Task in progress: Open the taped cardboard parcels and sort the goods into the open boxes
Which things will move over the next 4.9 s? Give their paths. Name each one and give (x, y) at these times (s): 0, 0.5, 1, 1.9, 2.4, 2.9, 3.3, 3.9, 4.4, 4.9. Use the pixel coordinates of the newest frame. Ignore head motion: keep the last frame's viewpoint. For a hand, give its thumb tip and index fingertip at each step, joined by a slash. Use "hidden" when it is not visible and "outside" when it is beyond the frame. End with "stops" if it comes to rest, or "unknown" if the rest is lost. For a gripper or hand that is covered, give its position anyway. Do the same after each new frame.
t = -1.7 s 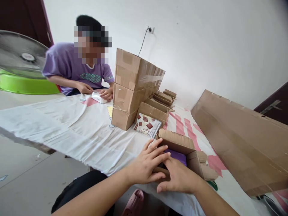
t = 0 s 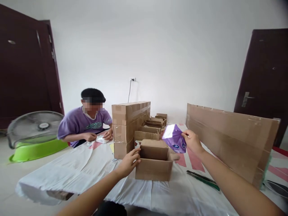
open cardboard box with torn flaps: (154, 162) (151, 162) (151, 162) (151, 162) (147, 155) (146, 155) (143, 153) (146, 144) stops
purple tissue pack: (175, 139) (172, 138) (179, 145) (152, 182) (152, 183) (150, 185) (146, 183) (140, 179) (140, 176) (142, 172)
left hand: (140, 160)/(139, 162) (172, 132)/(163, 125) (177, 141)/(164, 129) (146, 186)/(142, 173) (118, 158)/(124, 160) (130, 157)/(131, 153) (125, 153)/(125, 151) (157, 194)/(162, 187) (136, 184)/(144, 169) (138, 179)/(146, 164)
right hand: (181, 134)/(180, 137) (177, 132)/(175, 133) (183, 139)/(181, 136) (155, 186)/(160, 171) (156, 191)/(161, 174) (156, 193)/(160, 175) (151, 194)/(156, 177) (154, 195)/(153, 185) (151, 195)/(149, 193) (151, 195)/(148, 194)

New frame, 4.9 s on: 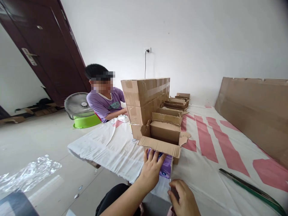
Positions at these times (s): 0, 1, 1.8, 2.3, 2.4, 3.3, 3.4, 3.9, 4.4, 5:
purple tissue pack: (161, 164) (164, 153) (164, 155) stops
left hand: (157, 167)/(165, 153) (163, 157)/(167, 145) (163, 161)/(168, 148) (166, 159)/(168, 149) (166, 159)/(167, 149) (168, 161)/(170, 151) (170, 164)/(173, 155) (181, 178)/(184, 174) (182, 180)/(186, 179) (182, 180)/(186, 181)
right hand: (172, 190)/(169, 187) (170, 192)/(168, 190) (169, 194)/(168, 194) (169, 194)/(168, 194) (169, 194)/(168, 195) (169, 195)/(167, 195) (169, 195)/(167, 195) (180, 180)/(178, 184) (183, 178)/(181, 184) (183, 178)/(180, 184)

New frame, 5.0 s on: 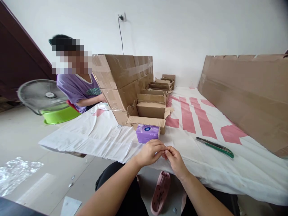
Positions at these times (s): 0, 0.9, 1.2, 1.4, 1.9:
taped cardboard parcel with printed label: hidden (86, 122) (102, 127) (106, 129) (105, 134)
left hand: (164, 151)/(167, 151) (153, 143)/(157, 142) (119, 127)/(111, 122) (116, 127)/(112, 124) (104, 133)/(109, 132)
right hand: (165, 149)/(163, 154) (162, 153)/(161, 156) (162, 154)/(160, 156) stops

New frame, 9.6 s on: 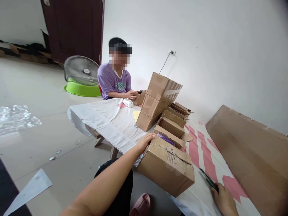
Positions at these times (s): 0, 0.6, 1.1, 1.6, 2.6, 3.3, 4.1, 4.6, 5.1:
green utility knife: (212, 183) (170, 143) (178, 151) (177, 151) (189, 157) (210, 192) (205, 192) stops
left hand: (156, 136)/(158, 138) (156, 135)/(159, 138) (157, 137)/(158, 141) (157, 137)/(160, 138) (160, 138)/(161, 137) (162, 144)/(157, 151) stops
right hand: (214, 184)/(214, 183) (180, 145)/(170, 138) (191, 153)/(178, 145) (189, 153)/(177, 145) (202, 163)/(190, 154) (207, 190)/(205, 183) (174, 150)/(170, 150) (170, 152)/(170, 157) (169, 151)/(170, 156)

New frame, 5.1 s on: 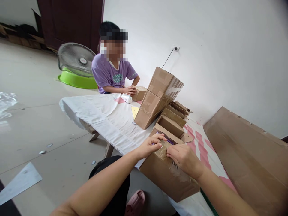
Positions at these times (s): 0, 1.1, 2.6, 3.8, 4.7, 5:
left hand: (164, 145)/(158, 151) (164, 146)/(158, 151) (164, 146)/(160, 152) (161, 140)/(168, 141) (161, 141)/(167, 145) (162, 141)/(167, 146)
right hand: (169, 153)/(170, 158) (170, 155)/(170, 158) (174, 148)/(173, 152) (200, 211)/(196, 215) (211, 173)/(208, 171) (187, 160)/(184, 157)

